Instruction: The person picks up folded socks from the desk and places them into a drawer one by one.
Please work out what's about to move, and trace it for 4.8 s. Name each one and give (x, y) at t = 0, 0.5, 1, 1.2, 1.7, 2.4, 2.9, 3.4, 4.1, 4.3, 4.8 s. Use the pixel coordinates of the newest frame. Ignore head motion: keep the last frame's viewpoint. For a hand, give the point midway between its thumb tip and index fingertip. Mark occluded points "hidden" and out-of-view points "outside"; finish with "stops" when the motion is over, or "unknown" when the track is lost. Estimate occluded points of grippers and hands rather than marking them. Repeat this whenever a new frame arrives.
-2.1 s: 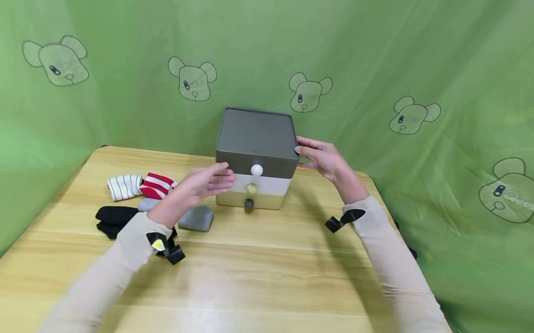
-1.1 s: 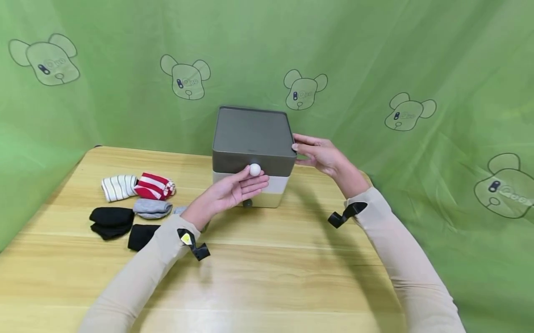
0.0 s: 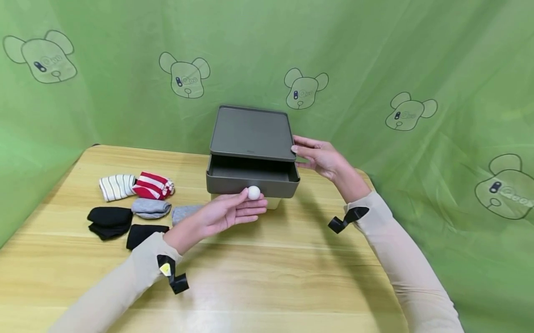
folded light gray socks: (185, 214) (185, 214) (185, 214) (185, 214) (185, 214) (185, 214) (190, 218) (189, 218) (182, 204) (179, 195) (173, 168)
left hand: (269, 194) (268, 206) (268, 210) (268, 211) (240, 223) (207, 208) (206, 211) (205, 211) (197, 198) (194, 190) (188, 164)

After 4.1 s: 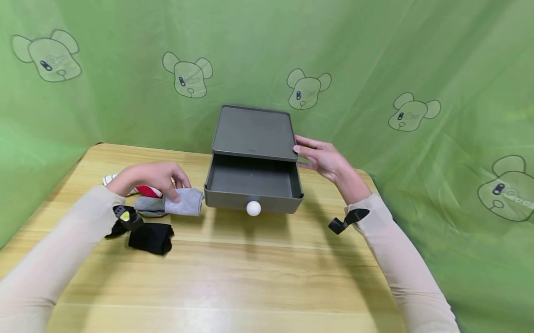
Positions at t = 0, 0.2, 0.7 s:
folded light gray socks: (184, 202) (181, 193) (175, 165)
left hand: (199, 197) (196, 189) (191, 163)

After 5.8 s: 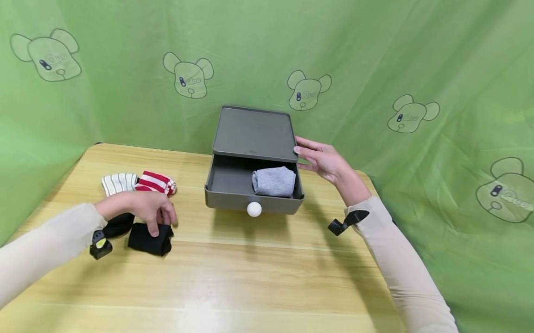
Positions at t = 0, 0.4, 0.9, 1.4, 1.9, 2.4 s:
folded black socks: (151, 239) (151, 238) (156, 236) (157, 238) (156, 232) (155, 213)
left hand: (182, 229) (182, 233) (183, 233) (185, 233) (184, 225) (184, 205)

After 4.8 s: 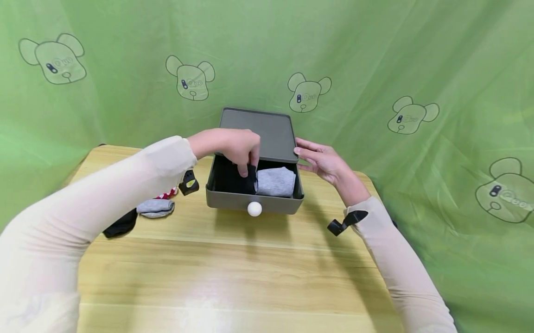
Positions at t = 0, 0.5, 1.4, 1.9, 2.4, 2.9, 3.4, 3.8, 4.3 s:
dark gray drawer with white knob: (255, 188) (255, 188) (255, 188) (255, 188) (255, 188) (254, 189) (255, 188) (253, 183) (254, 173)
left hand: (262, 174) (263, 173) (265, 172) (280, 172) (269, 226) (273, 213) (272, 211) (269, 200) (270, 183)

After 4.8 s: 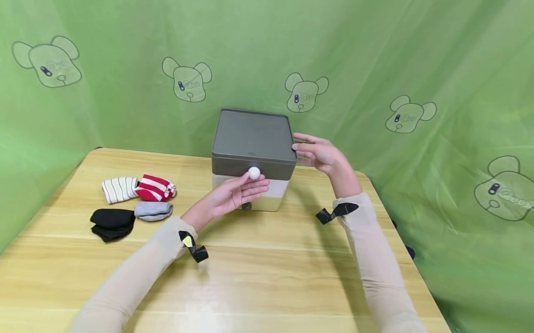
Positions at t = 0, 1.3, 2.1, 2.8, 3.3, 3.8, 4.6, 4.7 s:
white drawer with yellow knob: (272, 188) (249, 187) (251, 190) (251, 201) (251, 206) stops
left hand: (269, 175) (259, 195) (262, 196) (262, 218) (263, 228) (261, 232) (216, 224) (207, 212)

